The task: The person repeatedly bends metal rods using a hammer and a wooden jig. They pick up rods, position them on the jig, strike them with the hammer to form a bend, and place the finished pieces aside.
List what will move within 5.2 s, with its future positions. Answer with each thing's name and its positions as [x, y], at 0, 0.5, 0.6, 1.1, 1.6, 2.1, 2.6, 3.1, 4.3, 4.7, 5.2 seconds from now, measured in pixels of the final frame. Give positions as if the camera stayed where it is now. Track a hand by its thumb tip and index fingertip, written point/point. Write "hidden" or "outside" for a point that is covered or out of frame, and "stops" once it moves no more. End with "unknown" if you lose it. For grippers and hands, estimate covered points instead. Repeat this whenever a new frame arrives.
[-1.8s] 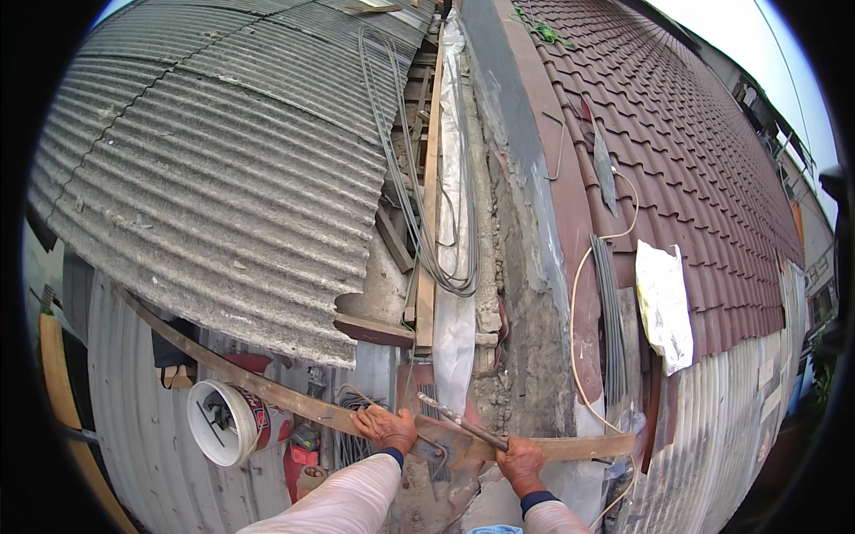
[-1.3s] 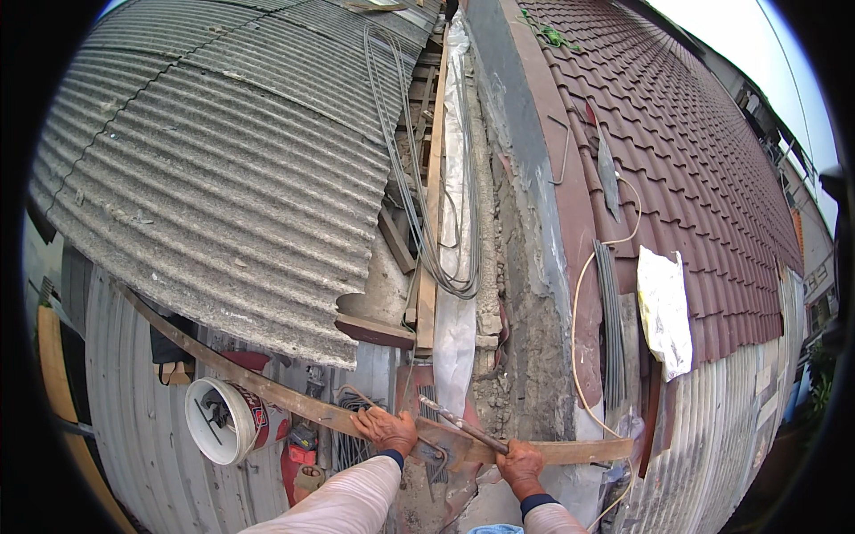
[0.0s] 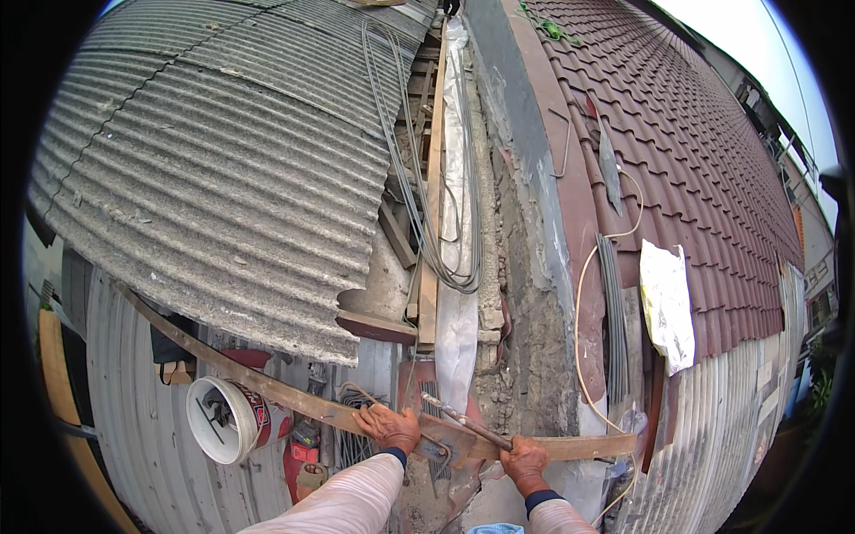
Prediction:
metal rebar bending lever: [466, 422] [467, 422] [467, 421] [468, 422] [468, 422] [468, 423] [468, 421] [467, 421] [469, 423] [472, 415] [481, 408]
bent steel rod: [399, 419] [399, 419] [399, 419] [400, 419] [400, 419] [400, 419] [399, 419] [399, 419] [397, 420] [399, 415] [401, 448]
left hand: [405, 410]/[376, 408] [405, 410]/[376, 408] [405, 410]/[376, 408] [405, 409]/[376, 408] [405, 410]/[375, 408] [404, 410]/[376, 409] [405, 410]/[378, 409] [404, 410]/[378, 409] [405, 408]/[377, 408] [394, 398]/[383, 403] [410, 458]/[417, 466]
right hand: [502, 449]/[512, 449] [502, 450]/[513, 448] [502, 449]/[513, 448] [502, 449]/[513, 447] [503, 449]/[513, 448] [502, 450]/[513, 448] [502, 450]/[513, 448] [501, 450]/[512, 448] [504, 449]/[514, 447] [506, 444]/[517, 441] [515, 438]/[524, 437]

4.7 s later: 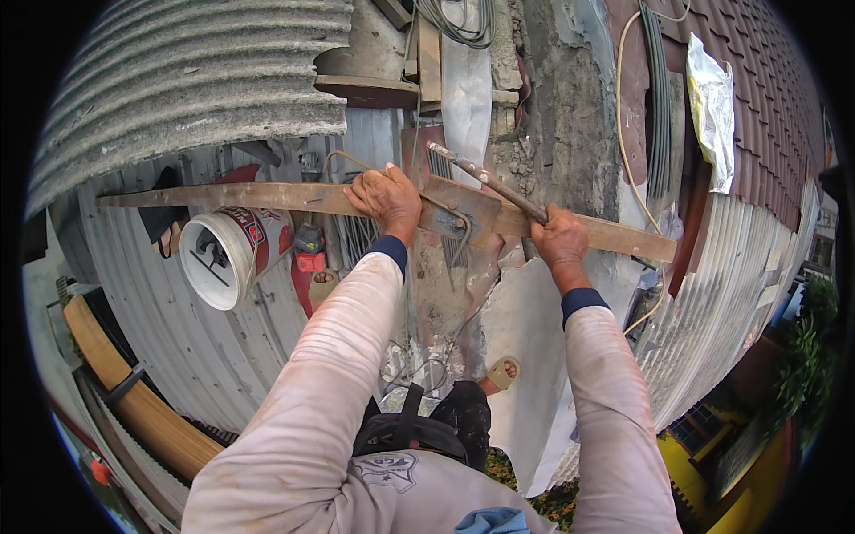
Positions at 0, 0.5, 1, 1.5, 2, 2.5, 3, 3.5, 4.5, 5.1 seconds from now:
metal rebar bending lever: [492, 182] [503, 174] [519, 162] [571, 172] [542, 170] [513, 168] [504, 168] [499, 167] stops
bent steel rod: [403, 187] [405, 222] [389, 271] hidden hidden hidden hidden hidden hidden hidden
gray steel rod: hidden hidden hidden hidden hidden [394, 257] [376, 258] [398, 197] [401, 176] [403, 175]
left hand: [395, 165]/[383, 175] [418, 235]/[428, 247] [383, 275]/[390, 274] [360, 254]/[362, 253] [446, 240]/[438, 237] [362, 296]/[362, 291] [312, 269]/[319, 258] [326, 186]/[335, 179] [360, 155]/[356, 151] [352, 146]/[333, 134]
right hand: [534, 221]/[546, 219] [544, 214]/[555, 215] [548, 206]/[562, 211] [559, 201]/[576, 192] [551, 204]/[568, 198] [540, 205]/[555, 213] stops

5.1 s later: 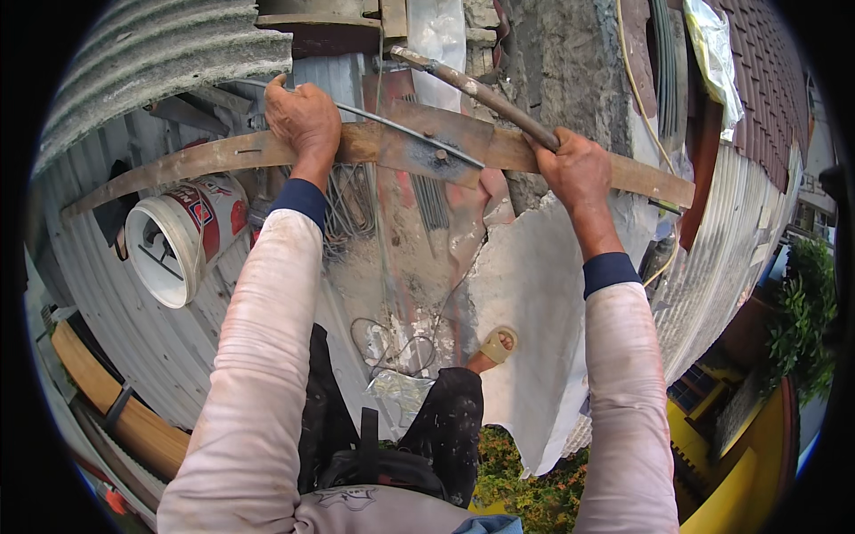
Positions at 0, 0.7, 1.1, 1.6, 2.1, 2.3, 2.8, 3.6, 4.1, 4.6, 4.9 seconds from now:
metal rebar bending lever: [481, 92] [550, 164] [549, 146] [536, 131] [530, 125] [529, 124] [530, 157] [502, 214] [510, 209] [486, 222] [476, 228]
gray steel rod: [363, 113] [357, 113] [356, 114] [357, 117] [355, 116] [357, 115] [349, 114] [361, 109] [361, 102] [350, 97] [353, 105]
left hand: [299, 83]/[276, 74] [306, 85]/[299, 75] [306, 86]/[297, 77] [301, 86]/[294, 76] [300, 82]/[298, 80] [299, 81]/[298, 81] [292, 80]/[293, 83] [308, 73]/[306, 78] [311, 76]/[307, 78] [297, 74]/[298, 73] [305, 75]/[305, 79]
right hand: [533, 141]/[554, 149] [606, 166]/[640, 173] [597, 130]/[637, 120] [571, 104]/[605, 87] [573, 107]/[605, 82] [569, 113]/[601, 77] [574, 160]/[619, 146] [534, 251]/[569, 280] [543, 251]/[573, 276] [509, 265]/[538, 299] [494, 281]/[517, 311]

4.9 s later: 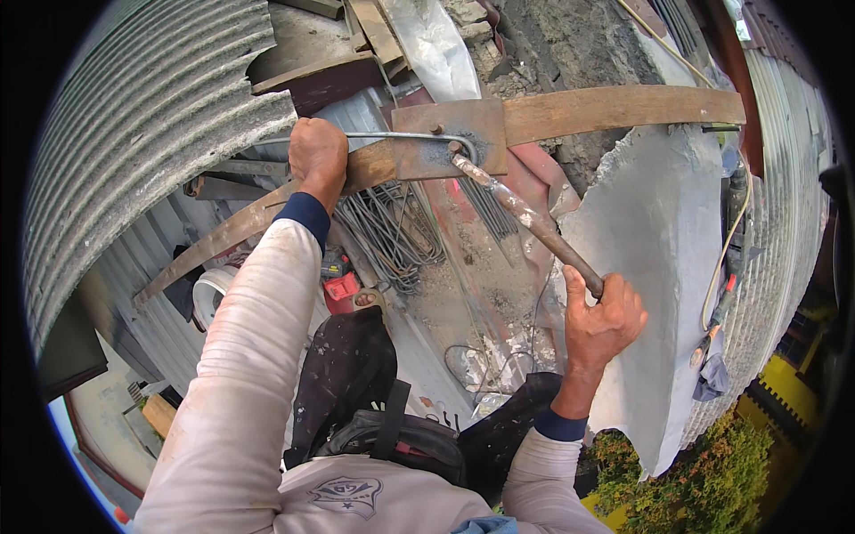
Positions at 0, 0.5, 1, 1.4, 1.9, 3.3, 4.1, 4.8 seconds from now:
metal rebar bending lever: [529, 219] [548, 195] [556, 212] [576, 217] [605, 203] [684, 85] [522, 28] [480, 55]
gray steel rod: [370, 135] [381, 137] [363, 131] [346, 150] [390, 80] [409, 178] [372, 157] [372, 146]
left hand: [311, 122]/[316, 125] [317, 124]/[322, 127] [296, 127]/[298, 110] [251, 103]/[246, 62] [359, 152]/[377, 128] [471, 180]/[500, 158] [422, 150]/[420, 137] [413, 148]/[420, 135]
right hand: [565, 271]/[598, 300] [594, 252]/[604, 301] [596, 260]/[601, 312] [615, 276]/[611, 322] [628, 273]/[632, 303] [620, 191]/[622, 172] [519, 111]/[524, 118] [516, 133]/[531, 132]

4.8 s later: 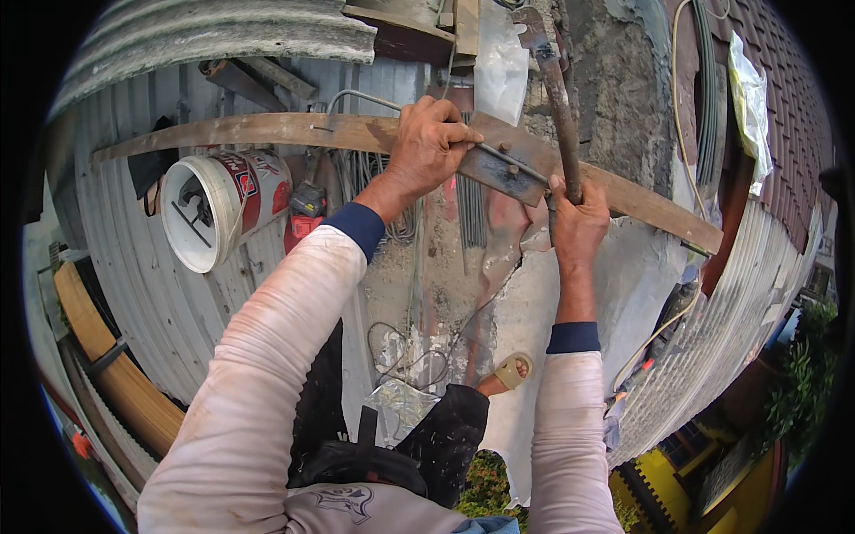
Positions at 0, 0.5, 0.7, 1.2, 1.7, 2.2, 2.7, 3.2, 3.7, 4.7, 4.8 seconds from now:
metal rebar bending lever: [560, 107] [562, 111] [563, 113] [601, 187] [588, 170] [579, 160] [575, 151] [568, 202] [572, 209] [561, 197] [492, 299]
gray steel rod: [434, 124] [429, 112] [435, 119] [444, 129] [444, 133] [443, 136] [428, 121] [413, 111] [428, 109] [422, 99] [426, 102]
rusty metal jig plate with two pins: [508, 159] [508, 159] [508, 159] [508, 159] [508, 159] [508, 159] [508, 159] [508, 159] [508, 159] [477, 135] [476, 83]
left hand: [468, 145]/[481, 139] [482, 108]/[468, 112] [489, 92]/[468, 113] [487, 93]/[469, 116] [487, 94]/[469, 119] [486, 92]/[468, 118] [476, 90]/[460, 109] [471, 86]/[452, 101] [481, 90]/[462, 104] [468, 76]/[450, 84] [471, 64]/[455, 70]
right hand: [553, 179]/[562, 183] [549, 184]/[559, 193] [548, 184]/[558, 192] [656, 194]/[655, 225] [631, 128]/[655, 140] [615, 115]/[646, 119] [617, 151]/[652, 122] [600, 227]/[640, 234] [604, 243]/[639, 258] [553, 267]/[564, 290] [497, 301]/[504, 319]

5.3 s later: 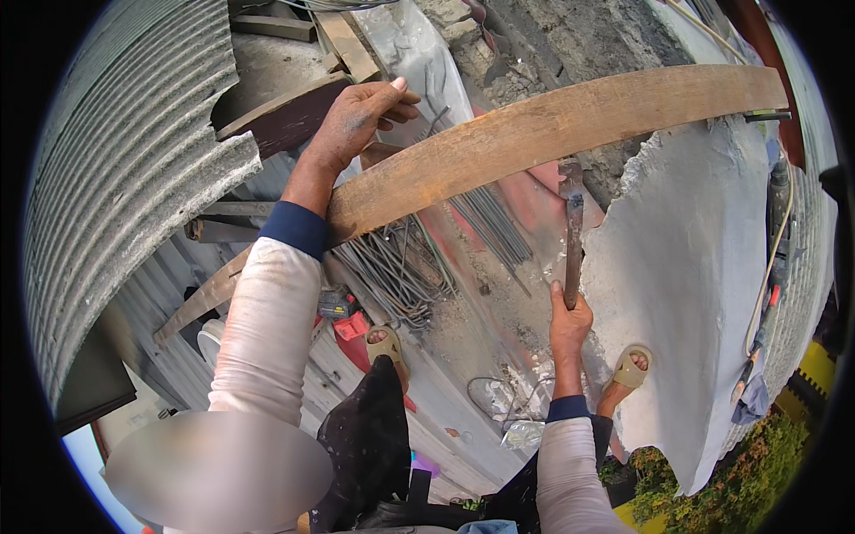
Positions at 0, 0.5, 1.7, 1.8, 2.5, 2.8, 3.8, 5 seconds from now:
metal rebar bending lever: [573, 238] [537, 214] [518, 256] stops
gray steel rod: [392, 156] [417, 159] [417, 159] [417, 159] [417, 159] [417, 159] [417, 159] [358, 327]
rusty metal jig plate with two pins: [379, 155] [379, 155] [398, 296] [379, 240] [440, 178] [437, 178] [419, 175] [419, 175]
left hand: [405, 75]/[417, 98] [403, 241]/[399, 243] [338, 272]/[349, 278] [323, 191]/[337, 210] [438, 114]/[406, 155] [437, 114]/[407, 154] [399, 301]/[398, 300] [322, 380]/[331, 377]
right hand: [555, 285]/[557, 305] [540, 259]/[548, 272] [460, 324]/[460, 296] [429, 277]/[428, 263] [503, 195]/[477, 204] [499, 195]/[476, 209] [566, 49]/[571, 58] [554, 45]/[561, 40]

